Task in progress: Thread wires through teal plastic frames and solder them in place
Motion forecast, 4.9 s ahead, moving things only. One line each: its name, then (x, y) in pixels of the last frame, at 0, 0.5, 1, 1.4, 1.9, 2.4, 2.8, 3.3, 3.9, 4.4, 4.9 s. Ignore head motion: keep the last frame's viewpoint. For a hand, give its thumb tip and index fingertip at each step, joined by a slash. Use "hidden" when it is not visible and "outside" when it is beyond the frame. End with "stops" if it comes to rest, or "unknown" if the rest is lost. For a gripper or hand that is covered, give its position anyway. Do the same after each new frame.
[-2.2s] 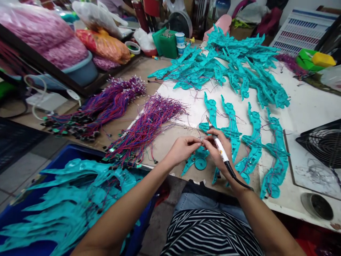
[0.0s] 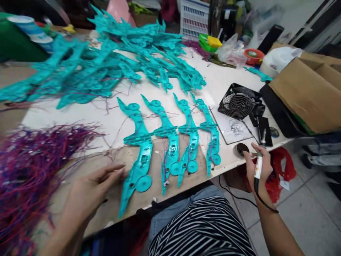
white soldering iron: (258, 166) (255, 165) (149, 175) (145, 178) (252, 158) (228, 174) (174, 180) (173, 179) (178, 175) (260, 154) (264, 151)
round flux tin: (242, 150) (244, 150) (137, 165) (134, 169) (241, 148) stops
left hand: (125, 169)/(126, 169) (126, 168)/(124, 173) (130, 173)/(128, 179) (129, 166)/(124, 176) (121, 165)/(119, 171) (132, 167)/(132, 169) (134, 168)/(134, 170) (134, 167)/(135, 169) (134, 168)/(134, 170) (146, 169)/(142, 174) unknown
right hand: (245, 151)/(253, 145) (233, 153)/(250, 143) (144, 169)/(125, 165) (140, 173)/(119, 170) (235, 151)/(249, 143) (216, 163)/(210, 155) (157, 172)/(149, 172) (156, 171)/(148, 173) (161, 167)/(154, 168) (243, 141)/(243, 139) (251, 139)/(249, 140)

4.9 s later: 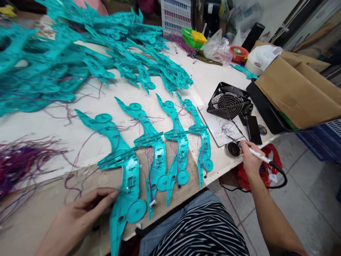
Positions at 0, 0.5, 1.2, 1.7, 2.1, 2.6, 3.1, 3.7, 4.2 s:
white soldering iron: (256, 154) (252, 154) (172, 198) (171, 198) (183, 194) (198, 190) (175, 211) (172, 213) (196, 188)
right hand: (242, 141)/(241, 142) (244, 144)/(239, 146) (151, 190)/(141, 190) (150, 189)/(140, 191) (164, 180)/(155, 180) (180, 180)/(173, 176) (151, 204)/(141, 204) (147, 204)/(136, 206) (177, 178)/(171, 170)

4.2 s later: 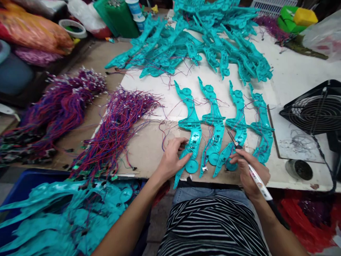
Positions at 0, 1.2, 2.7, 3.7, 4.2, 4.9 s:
white soldering iron: (256, 177) (265, 174) (262, 175) (259, 178) (267, 177) (242, 153)
teal plastic frame: (192, 125) (184, 120) stops
left hand: (188, 152)/(189, 143) (215, 131)/(206, 133) (213, 142)/(212, 144) (214, 142)/(211, 144) (213, 142)/(211, 144) (210, 144)/(210, 145)
right hand: (236, 159)/(234, 150) (245, 157)/(244, 148) (240, 157)/(235, 155) (237, 160)/(231, 157) (242, 158)/(239, 151) (225, 142)/(223, 137)

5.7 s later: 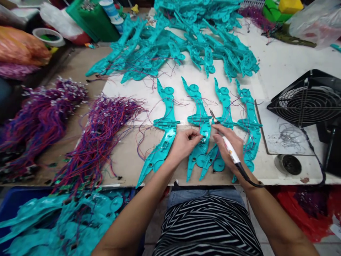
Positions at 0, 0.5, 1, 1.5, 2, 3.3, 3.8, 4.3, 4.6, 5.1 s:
white soldering iron: (230, 149) (247, 164) (247, 164) (249, 164) (248, 165) (266, 170) (274, 168) (257, 162) (275, 173) (276, 187)
left hand: (203, 136)/(201, 139) (203, 136)/(202, 139) (204, 136)/(201, 139) (205, 136)/(202, 139) (205, 136)/(202, 139) (206, 136)/(202, 139) (218, 141)/(217, 137) (232, 147)/(232, 148) (224, 143)/(222, 146) (217, 143)/(216, 145)
right hand: (214, 136)/(211, 128) (226, 148)/(221, 147) (226, 147)/(220, 148) (229, 146)/(223, 147) (227, 148)/(221, 148) (249, 152)/(246, 142) (258, 151)/(254, 143) (244, 146)/(241, 140) (259, 157)/(251, 145) (251, 166)/(246, 164)

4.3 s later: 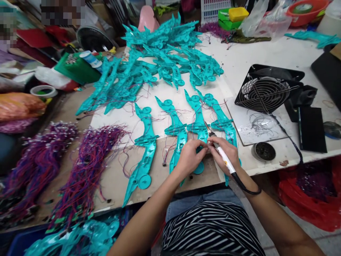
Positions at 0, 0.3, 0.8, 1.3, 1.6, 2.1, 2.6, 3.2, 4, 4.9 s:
white soldering iron: (224, 157) (235, 164) (239, 177) (238, 178) (237, 179) (236, 177) (244, 173) (246, 173) (244, 169) (242, 167)
left hand: (205, 148)/(207, 149) (196, 146)/(197, 149) (193, 148)/(193, 150) (194, 148)/(194, 151) (194, 148)/(194, 151) (194, 148)/(194, 151) (193, 149)/(194, 151) (192, 152)/(191, 149) (198, 145)/(199, 147) (199, 144)/(199, 147)
right hand: (210, 145)/(206, 140) (219, 152)/(213, 142) (218, 162)/(212, 161) (216, 163)/(209, 162) (215, 164)/(208, 163) (216, 163)/(208, 163) (223, 158)/(216, 154) (226, 157)/(219, 150) (224, 155)/(217, 151) (222, 154)/(215, 154)

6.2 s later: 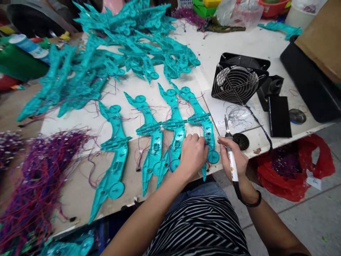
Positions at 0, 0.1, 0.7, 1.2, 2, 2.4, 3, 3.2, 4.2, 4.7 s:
white soldering iron: (232, 159) (228, 157) (211, 144) (210, 141) (219, 149) (210, 147) (217, 155) (214, 157) (254, 171) (248, 176)
left hand: (207, 145)/(204, 145) (204, 145)/(204, 146) (190, 143)/(188, 136) (189, 141)/(190, 137) (188, 130)/(191, 129) (189, 129)/(187, 131) (195, 130)/(195, 127) (203, 132)/(202, 134) (203, 139)/(202, 141) (203, 139)/(202, 141)
right hand: (221, 147)/(219, 138) (221, 146)/(217, 137) (203, 135)/(198, 130) (202, 132)/(199, 127) (209, 137)/(209, 132) (199, 137)/(198, 130) (206, 140)/(210, 134) (204, 141)/(206, 136) (232, 152)/(226, 150) (227, 155)/(221, 153)

